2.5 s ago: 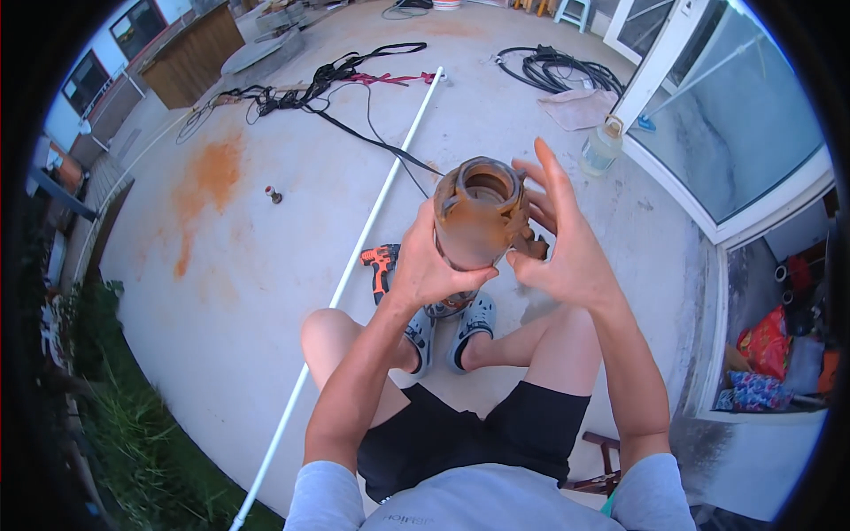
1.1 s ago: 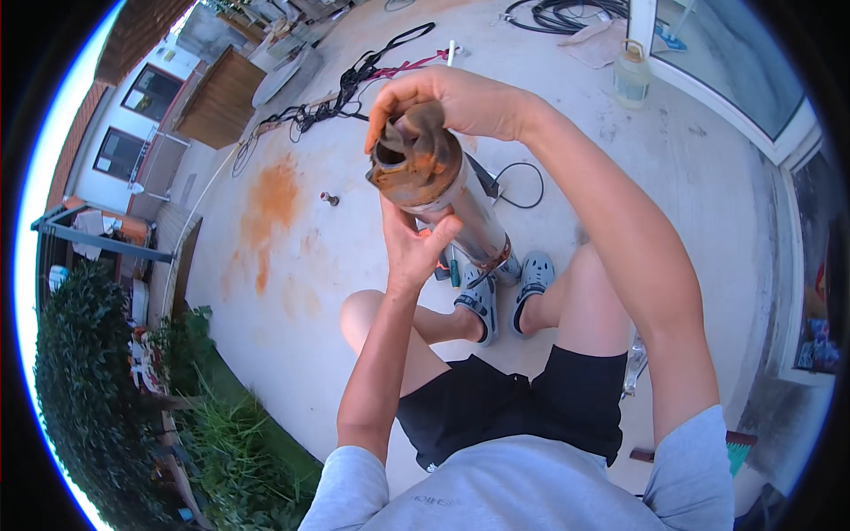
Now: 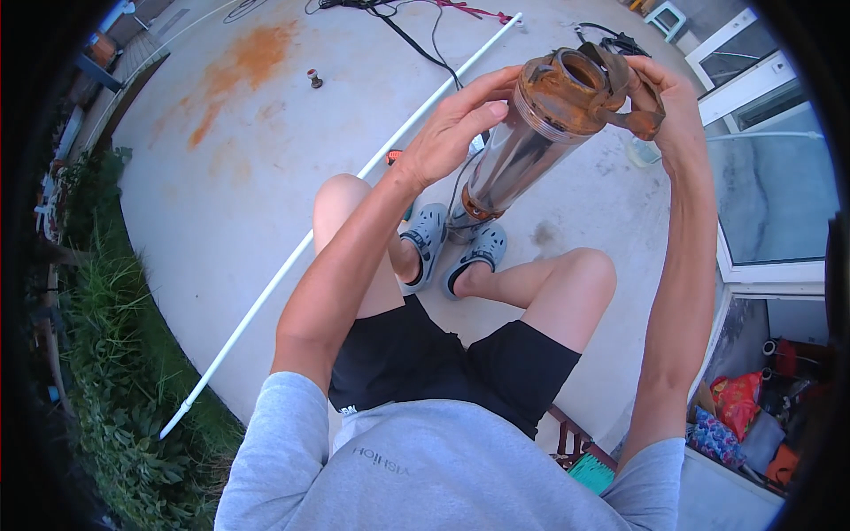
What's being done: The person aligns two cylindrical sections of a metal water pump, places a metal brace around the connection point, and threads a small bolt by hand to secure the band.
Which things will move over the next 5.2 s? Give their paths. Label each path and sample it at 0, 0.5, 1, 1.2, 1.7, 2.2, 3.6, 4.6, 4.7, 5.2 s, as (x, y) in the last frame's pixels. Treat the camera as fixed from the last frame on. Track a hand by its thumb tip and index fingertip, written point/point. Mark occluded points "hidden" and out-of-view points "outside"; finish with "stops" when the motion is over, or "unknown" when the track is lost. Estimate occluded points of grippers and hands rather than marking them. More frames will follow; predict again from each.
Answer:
stainless steel cylindrical water pump: (511, 166) (518, 156) (524, 150) (530, 150) (544, 171) (538, 163) (512, 123) (523, 110) (523, 108) (516, 107)
left hand: (512, 114)/(517, 68) (547, 182)/(539, 80) (560, 176)/(544, 87) (563, 174)/(527, 85) (552, 158)/(497, 78) (559, 123)/(507, 54) (563, 76)/(532, 33) (561, 68)/(529, 28) (563, 66)/(530, 27) (561, 61)/(530, 25)
right hand: (611, 66)/(607, 63) (582, 141)/(622, 41) (555, 89)/(555, 58) (558, 96)/(545, 62) (546, 97)/(521, 62) (540, 40)/(517, 18) outside outside stops

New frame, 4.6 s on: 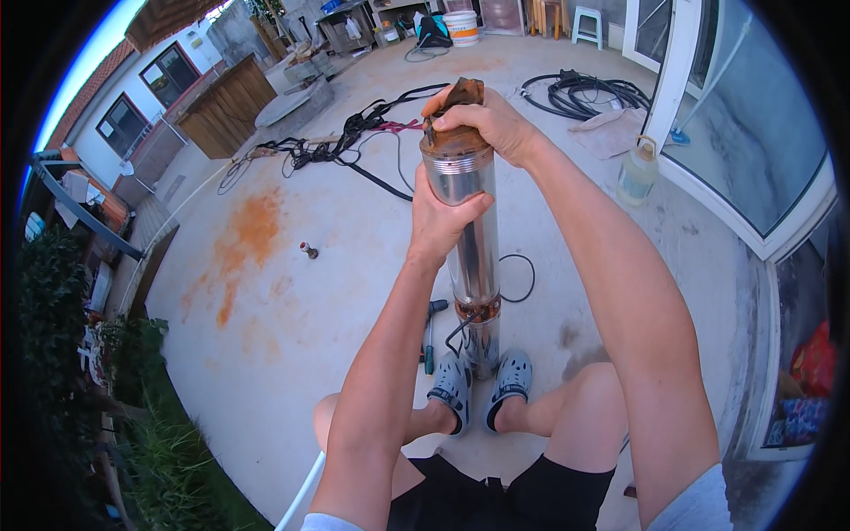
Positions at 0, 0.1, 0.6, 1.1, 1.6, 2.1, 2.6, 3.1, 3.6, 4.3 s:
stainless steel cylindrical water pump: (474, 265) (475, 261) (470, 260) (476, 253) (472, 255) (457, 267) (458, 272) (471, 309) (452, 348) (453, 336)
left hand: (494, 196)/(450, 159) (496, 192)/(452, 156) (494, 184)/(452, 151) (503, 187)/(461, 142) (503, 186)/(458, 142) (451, 209)/(412, 173) (435, 218)/(399, 188) (493, 249)/(442, 194) (480, 295)/(429, 225) (464, 372)/(474, 366)
right hand: (438, 121)/(426, 117) (442, 117)/(429, 113) (446, 112)/(433, 108) (465, 108)/(447, 104) (463, 106)/(446, 104) (380, 139)/(376, 135) (362, 156)/(363, 151) (427, 171)/(412, 158) (400, 216)/(387, 190) (415, 200)/(408, 185)

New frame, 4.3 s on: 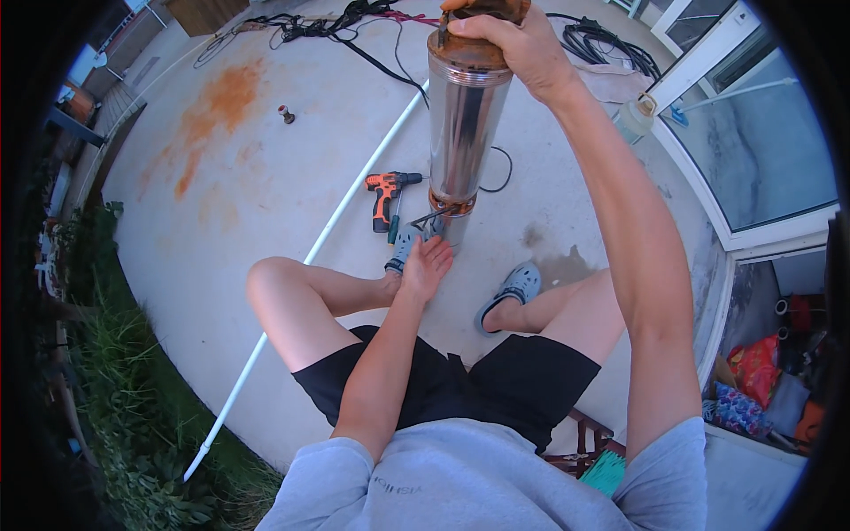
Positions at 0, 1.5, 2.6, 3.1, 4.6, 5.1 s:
stainless steel cylindrical water pump: (458, 159) (563, 254) (565, 252) (538, 253) (555, 252) (555, 252)
clear plastic jar with green label: hidden (456, 156) (456, 156) (456, 156) (526, 209) (491, 230)
round translucent plastic lid: hidden hidden hidden hidden (512, 182) (500, 197)
left hand: (430, 240)/(438, 238) (615, 268)/(628, 263) (585, 277)/(605, 277) (570, 271)/(588, 256) (518, 185)/(521, 175) (503, 203)/(505, 186)
right hand: (459, 27)/(454, 16) (671, 286)/(666, 278) (636, 284)/(639, 293) (632, 282)/(636, 277) (528, 231)/(546, 212) (504, 250)/(531, 222)

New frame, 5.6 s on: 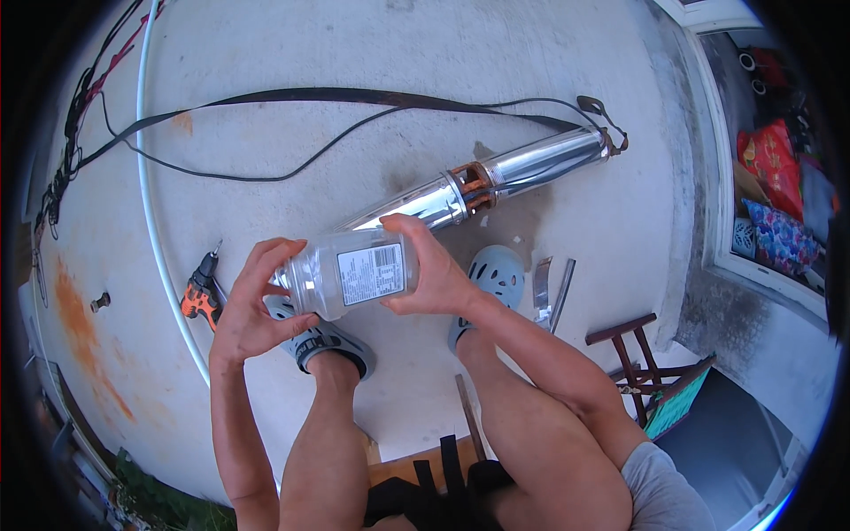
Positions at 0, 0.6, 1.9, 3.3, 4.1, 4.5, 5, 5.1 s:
clear plastic jar with green label: (351, 272) (357, 204) (344, 161) (294, 206) (310, 201) (321, 192) stops
round translucent plastic lid: (283, 279) (323, 204) hidden hidden hidden hidden hidden hidden
left hand: (319, 317)/(301, 241) (272, 188)/(294, 181) (334, 218)/(303, 147) (283, 243)/(254, 189) (281, 233)/(277, 171) (298, 230)/(321, 163) (322, 227)/(314, 155) (331, 231)/(336, 162)
right hand: (387, 300)/(388, 221) (391, 231)/(395, 163) (408, 147)/(390, 143) (342, 163)/(334, 162) (344, 188)/(348, 188) (362, 176)/(343, 157) (376, 181)/(350, 150) (380, 186)/(352, 155)

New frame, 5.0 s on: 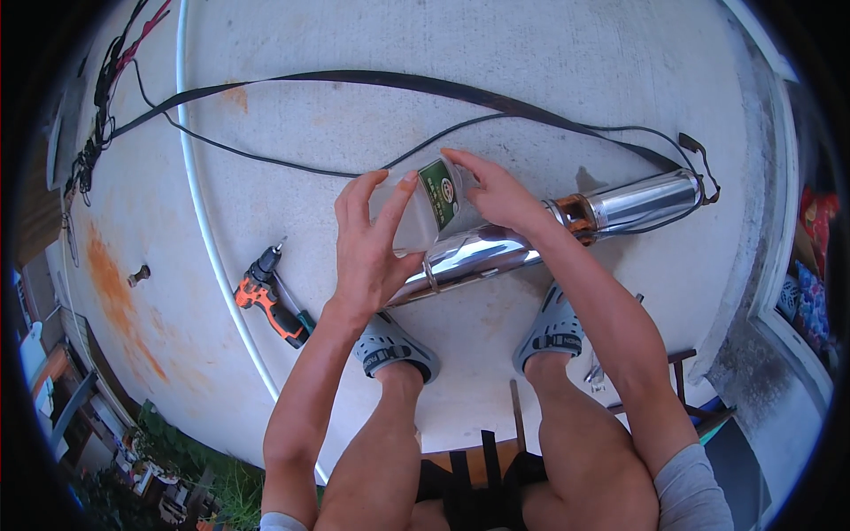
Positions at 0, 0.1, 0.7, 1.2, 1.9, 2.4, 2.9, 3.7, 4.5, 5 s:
clear plastic jar with green label: (422, 202) (415, 204) (412, 207) (355, 208) (299, 249) stops
small shiny metal bracket: hidden hidden hidden (451, 198) (451, 198) (451, 198) (451, 198) (443, 195) (571, 240) (581, 238)
left hand: (415, 246)/(421, 175) (423, 249)/(444, 184) (438, 249)/(444, 180) (359, 251)/(291, 191) (324, 281)/(271, 270) (347, 325)/(321, 297) (443, 408)/(459, 385) (440, 206)/(434, 196) (555, 234)/(556, 213) (556, 242)/(551, 220)
right hand: (471, 192)/(444, 151) (475, 196)/(446, 156) (480, 200)/(456, 157) (496, 193)/(480, 157) (563, 253)/(554, 226) (556, 301)/(551, 278) (491, 333)/(477, 315) (536, 327)/(528, 312) (568, 271)/(574, 243) (578, 244)/(572, 237)

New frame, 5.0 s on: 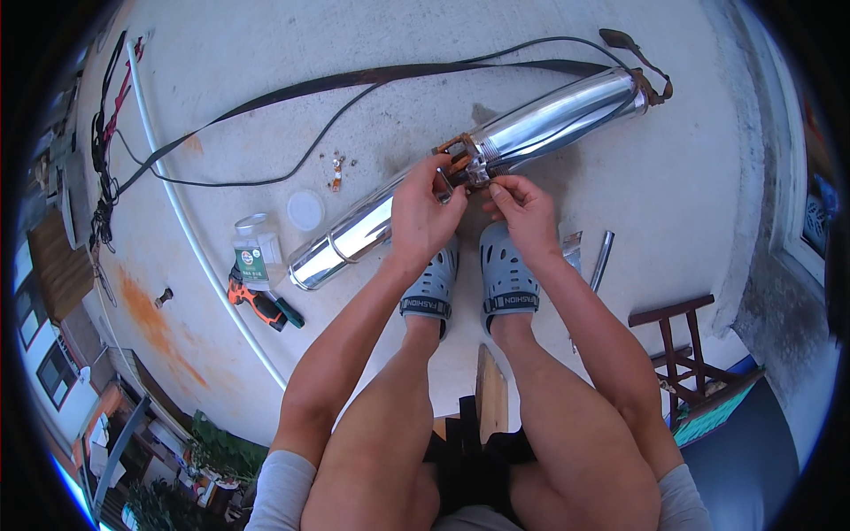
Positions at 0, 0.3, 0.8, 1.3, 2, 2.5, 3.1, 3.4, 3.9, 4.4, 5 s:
small shiny metal bracket: (478, 178) (481, 167) (485, 166) (482, 161) (578, 182) stops
curved flat metal band: (572, 255) (572, 255) (572, 255) (572, 255) (572, 255) (575, 286) (576, 284) (576, 285) (569, 287) (575, 288) (577, 284)
left hand: (457, 189)/(449, 168) (467, 187)/(467, 152) (473, 180)/(477, 154) (474, 187)/(473, 151) (451, 213)/(433, 146) (441, 212)/(422, 143) stops
right hand: (493, 186)/(489, 181) (496, 177)/(492, 175) (498, 177)/(501, 174) (502, 177)/(503, 174) (591, 199)/(593, 194) (570, 294)/(581, 279) (572, 296)/(588, 275) (571, 295)/(588, 275) (568, 294)/(586, 271) (570, 293)/(589, 274) (579, 288)/(584, 276)

